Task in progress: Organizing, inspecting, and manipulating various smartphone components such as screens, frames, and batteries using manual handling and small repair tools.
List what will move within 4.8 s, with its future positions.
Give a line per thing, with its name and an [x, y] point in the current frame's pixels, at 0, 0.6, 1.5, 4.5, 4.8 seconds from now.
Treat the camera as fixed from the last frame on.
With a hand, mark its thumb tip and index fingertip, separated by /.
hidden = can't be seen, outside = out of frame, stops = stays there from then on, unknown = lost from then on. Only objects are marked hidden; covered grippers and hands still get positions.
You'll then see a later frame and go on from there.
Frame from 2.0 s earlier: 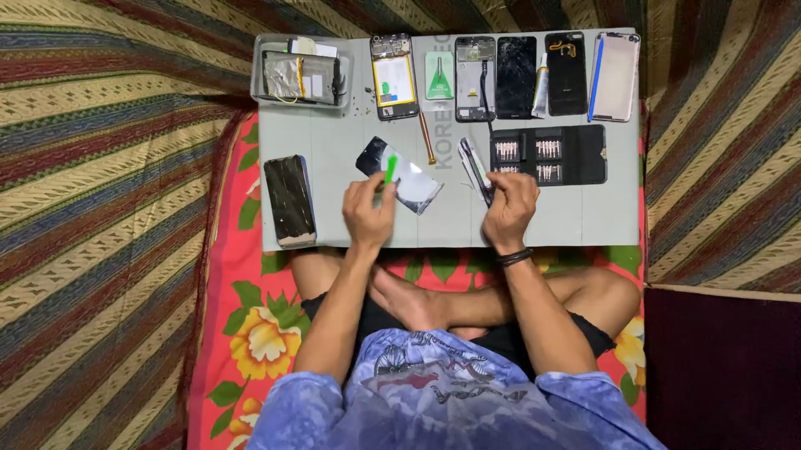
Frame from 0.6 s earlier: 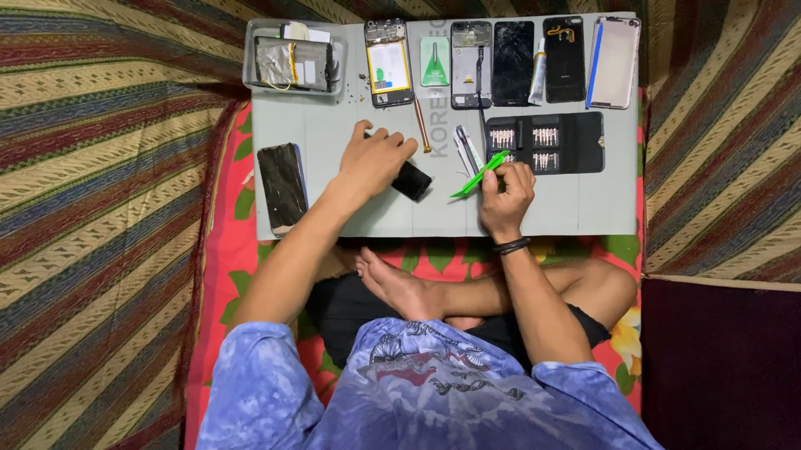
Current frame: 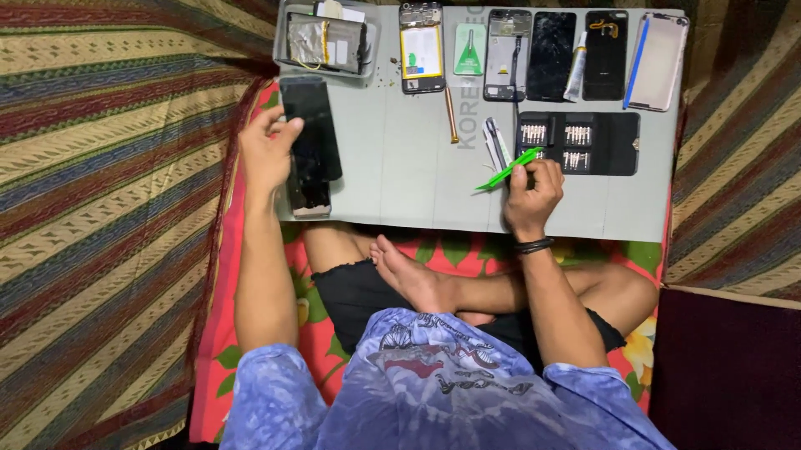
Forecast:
green plastic scraper: [509, 170] [509, 169] [478, 173] [404, 155] [414, 152]
loose black phone screen: [312, 130] [306, 171] [302, 164] stops
left hand: [300, 124]/[290, 111] [294, 163]/[281, 157] [445, 187]/[439, 169] [380, 132]/[371, 116] [418, 161]/[411, 140]
right hand: [516, 163]/[518, 175] [517, 162]/[519, 173] [483, 169]/[489, 173] [462, 121]/[463, 112] [411, 91]/[414, 66]

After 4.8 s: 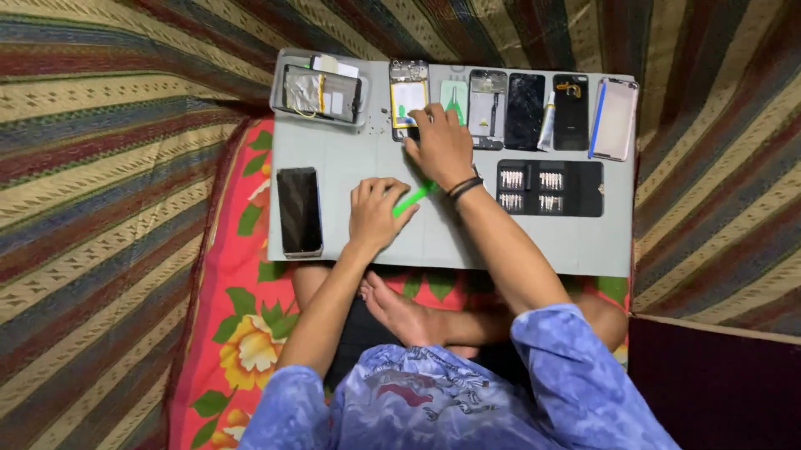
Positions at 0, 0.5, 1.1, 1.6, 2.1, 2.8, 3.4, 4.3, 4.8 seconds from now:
copper precision screwdriver: [441, 160] [441, 160] [441, 160] [447, 145] [479, 148] [580, 142] [550, 154] [548, 183] [548, 183]
left hand: [417, 207]/[411, 187] [411, 196]/[406, 189] [415, 198]/[407, 189] [412, 192]/[406, 186] stops
right hand: [411, 143]/[414, 120] [411, 135]/[412, 118] [452, 171]/[454, 162] [443, 165]/[452, 162] [481, 162]/[484, 149] [580, 139]/[575, 131] [545, 129]/[550, 104] [534, 131]/[547, 151] [550, 126]/[551, 139]

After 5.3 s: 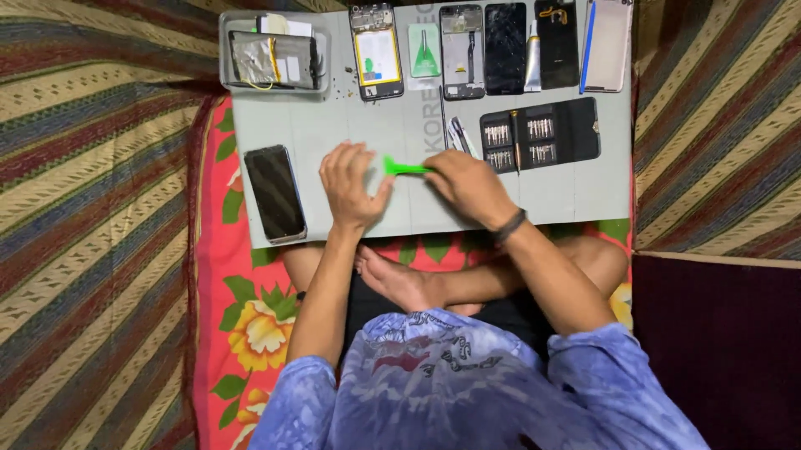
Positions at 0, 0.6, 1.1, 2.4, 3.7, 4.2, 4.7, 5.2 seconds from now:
green plastic scraper: [411, 169] [448, 167] [459, 142] [456, 140] [397, 126] [400, 117] [381, 117] [379, 116]
left hand: [396, 173]/[377, 153] [367, 155]/[360, 148] stops
right hand: [430, 176]/[428, 168] [459, 173]/[458, 169] [467, 154]/[463, 138] [466, 147]/[460, 140] [410, 138]/[406, 129] [413, 122]/[406, 115] [395, 122]/[387, 115] [392, 121]/[384, 115]

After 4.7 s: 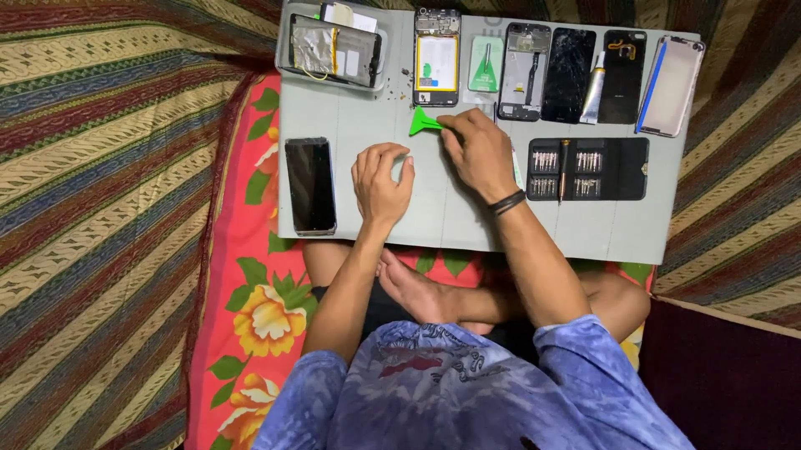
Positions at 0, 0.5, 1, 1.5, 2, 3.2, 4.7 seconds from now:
green plastic scraper: [433, 124] [431, 123] [443, 85] [424, 81] [439, 63] [377, 111] [412, 109]
right hand: [446, 131]/[439, 123] [444, 130]/[436, 123] [449, 93]/[448, 79] [439, 87]/[426, 62] [448, 75]/[456, 59] [391, 115]/[391, 108] [425, 120]/[425, 112]

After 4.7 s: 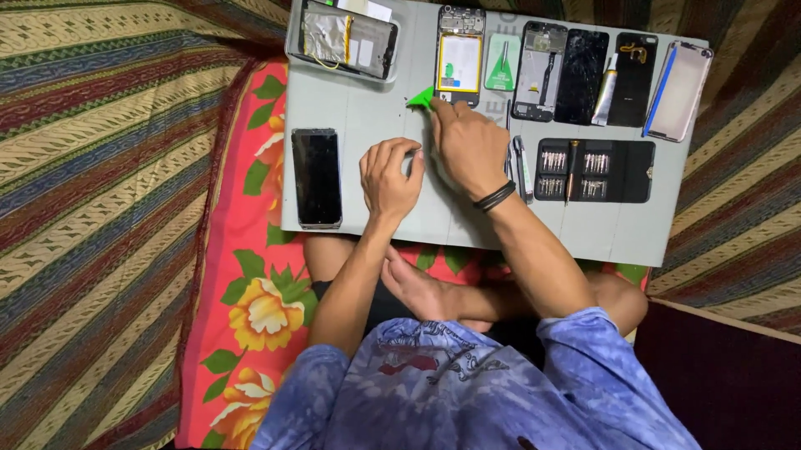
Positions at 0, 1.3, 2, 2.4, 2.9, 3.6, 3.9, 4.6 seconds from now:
green plastic scraper: [425, 103] [451, 133] [443, 128] [437, 117] [448, 141] [468, 131] [499, 123] [504, 123]
left hand: [421, 152]/[419, 148] [421, 153]/[420, 149] [421, 153]/[420, 148] [420, 152]/[419, 148] [422, 154]/[420, 149] [420, 155]/[420, 148] [462, 113]/[449, 84] [465, 97]/[458, 45]
right hand: [438, 114]/[438, 106] [465, 148]/[462, 138] [459, 142]/[453, 131] [452, 132]/[446, 121] [471, 158]/[461, 142] [486, 147]/[476, 138] [515, 150]/[504, 135] [514, 149]/[510, 135]

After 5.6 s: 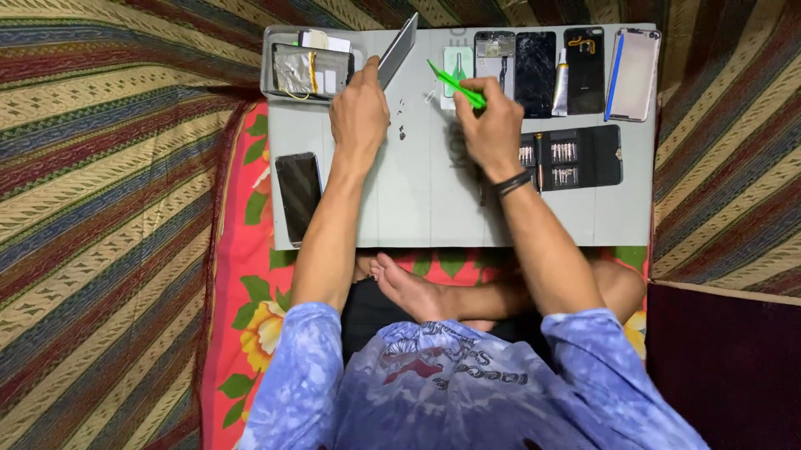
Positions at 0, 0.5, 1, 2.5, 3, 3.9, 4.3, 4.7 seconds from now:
green plastic scraper: [457, 85] [416, 110] [408, 115] [447, 136] stops
left hand: [371, 87]/[371, 58] [358, 102]/[354, 72] [357, 104]/[353, 77] [407, 100]/[413, 75] [414, 100]/[413, 79] [413, 95]/[399, 61] [413, 90]/[387, 50] [408, 86]/[382, 44]
right hand: [457, 98]/[464, 87] [415, 119]/[419, 110] [412, 126]/[409, 112] [451, 157]/[450, 137] stops

